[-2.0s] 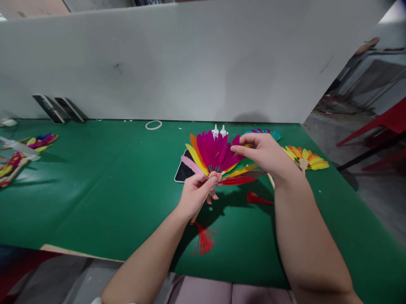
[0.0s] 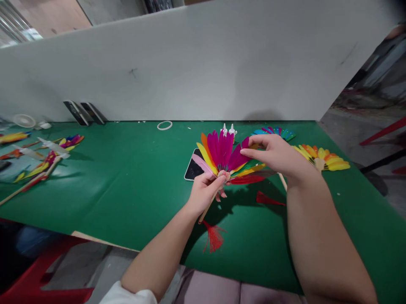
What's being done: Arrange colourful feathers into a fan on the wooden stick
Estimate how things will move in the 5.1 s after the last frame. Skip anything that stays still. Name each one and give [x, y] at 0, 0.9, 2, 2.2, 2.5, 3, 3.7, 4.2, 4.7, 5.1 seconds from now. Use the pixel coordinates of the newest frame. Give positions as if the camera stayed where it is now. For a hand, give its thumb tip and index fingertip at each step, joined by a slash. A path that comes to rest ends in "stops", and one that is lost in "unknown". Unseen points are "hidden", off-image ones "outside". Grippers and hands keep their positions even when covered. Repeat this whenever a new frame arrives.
multicoloured feather fan on wooden stick: [224, 171] [225, 170] [234, 180] [234, 180] [234, 180] [234, 181] [233, 180] [233, 180] [232, 178] [225, 170]
left hand: [226, 176]/[227, 180] [226, 176]/[228, 180] [237, 187]/[238, 188] [236, 186]/[238, 187] [237, 186]/[239, 188] [238, 187]/[239, 189] [236, 185]/[237, 189] [236, 184]/[236, 190] [235, 183]/[235, 188] [227, 174]/[228, 178]
right hand: [242, 149]/[246, 156] [243, 143]/[241, 149] [238, 158]/[245, 163] [238, 156]/[244, 163] [237, 158]/[242, 163] [237, 158]/[241, 163] [236, 158]/[239, 163] [236, 158]/[238, 163] [234, 156]/[236, 160] [250, 138]/[245, 141]

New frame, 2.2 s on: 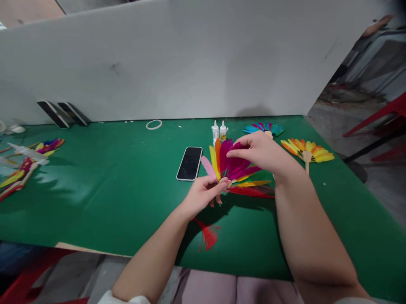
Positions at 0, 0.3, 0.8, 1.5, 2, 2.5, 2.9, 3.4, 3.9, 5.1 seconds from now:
multicoloured feather fan on wooden stick: [225, 177] [226, 178] [226, 178] [225, 177] [224, 177] [223, 175] [216, 168] [214, 166] [214, 165] [217, 169]
left hand: [227, 183]/[230, 184] [228, 183]/[231, 185] [229, 184]/[231, 186] [228, 182]/[229, 186] [227, 181]/[228, 187] [226, 180]/[227, 185] [219, 172]/[220, 175] [216, 171]/[215, 178] [216, 170]/[218, 171] [221, 174]/[223, 175]
right hand: [227, 153]/[234, 160] [227, 155]/[232, 160] [227, 155]/[231, 160] [226, 156]/[230, 160] [226, 155]/[228, 160] [224, 153]/[226, 158] [238, 134]/[235, 138] [234, 146]/[233, 148] [231, 145]/[230, 147] [227, 148]/[235, 156]

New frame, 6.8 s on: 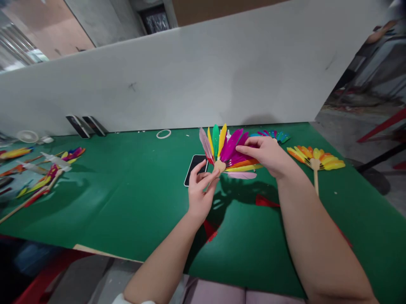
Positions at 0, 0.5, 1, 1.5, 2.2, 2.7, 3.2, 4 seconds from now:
multicoloured feather fan on wooden stick: [221, 163] [218, 171] [217, 177] [218, 178] [193, 182] [181, 177] [191, 173] [206, 177]
single magenta feather: hidden hidden [235, 157] [237, 150] [243, 156] [217, 190] [215, 193] [230, 139]
left hand: [217, 181]/[219, 172] [222, 179]/[220, 174] [224, 182]/[220, 187] [225, 184]/[221, 187] [190, 183]/[196, 182] [176, 175]/[187, 177] [189, 171]/[191, 175] [215, 179]/[215, 184]
right hand: [237, 148]/[239, 152] [230, 156]/[236, 160] [233, 165]/[228, 135] [243, 146]/[244, 119] [246, 146]/[243, 133] [212, 175]/[208, 176] [222, 188]/[222, 185] [229, 145]/[228, 124]

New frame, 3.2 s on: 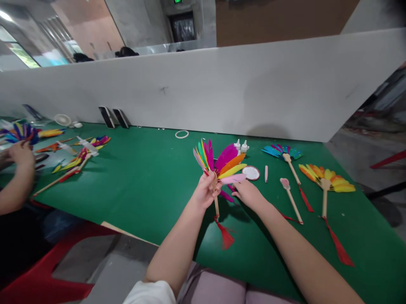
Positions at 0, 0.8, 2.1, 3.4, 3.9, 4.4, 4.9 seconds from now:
multicoloured feather fan on wooden stick: [214, 176] [227, 181] [228, 181] [218, 181] stops
single magenta feather: [226, 196] [258, 154] [243, 161] [260, 157] [249, 161] [246, 165] [244, 166]
left hand: [215, 174]/[213, 177] [235, 184]/[234, 188] [236, 185]/[236, 187] [225, 183]/[223, 186] [225, 183]/[225, 186] stops
right hand: [233, 193]/[233, 190] [256, 158]/[258, 141] [240, 170]/[237, 152] [248, 156]/[243, 158] [236, 163]/[236, 165] [236, 171]/[233, 171] [232, 171]/[231, 172]

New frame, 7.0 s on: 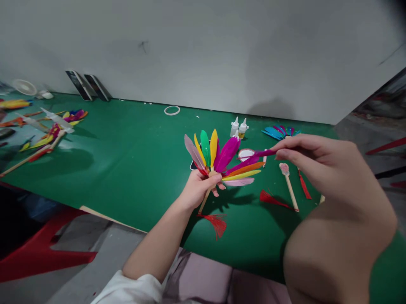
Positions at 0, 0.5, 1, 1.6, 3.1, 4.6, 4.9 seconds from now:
multicoloured feather fan on wooden stick: [214, 171] [215, 175] [215, 174] [214, 174] [213, 174] [206, 166] [206, 166]
single magenta feather: [254, 158] [242, 166] [242, 165] [237, 164] hidden hidden hidden
left hand: [222, 176]/[221, 180] [224, 179]/[223, 183] [224, 179]/[222, 183] [223, 178]/[221, 183] [223, 178]/[221, 183] [214, 167]/[213, 169] [214, 168]/[214, 168]
right hand: [279, 152]/[272, 154] [251, 157]/[245, 163] [249, 157]/[245, 163] [242, 159]/[240, 164] [229, 166]/[231, 172] [229, 151]/[227, 153] [227, 149]/[226, 151]

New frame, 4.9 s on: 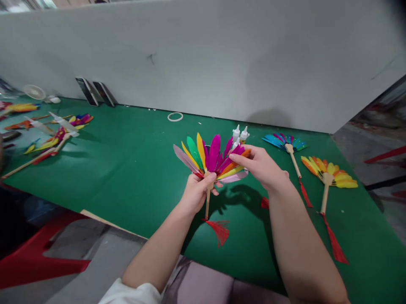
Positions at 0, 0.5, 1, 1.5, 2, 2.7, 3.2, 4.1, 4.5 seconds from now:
multicoloured feather fan on wooden stick: [209, 172] [210, 173] [215, 177] [215, 177] [208, 178] [200, 198] [221, 205] stops
left hand: [217, 174]/[217, 174] [219, 174]/[220, 173] [223, 180]/[226, 177] [218, 174]/[219, 170] [207, 172]/[209, 168] [212, 193]/[235, 190] [201, 179]/[205, 177] [213, 193]/[214, 161] [213, 195]/[220, 161]
right hand: [231, 156]/[228, 158] [226, 155]/[225, 157] [224, 161]/[224, 159] [224, 159]/[224, 160] [282, 145]/[250, 145] [212, 246]/[209, 248] [238, 247]/[236, 247] [237, 244]/[236, 246] [238, 245]/[237, 251]

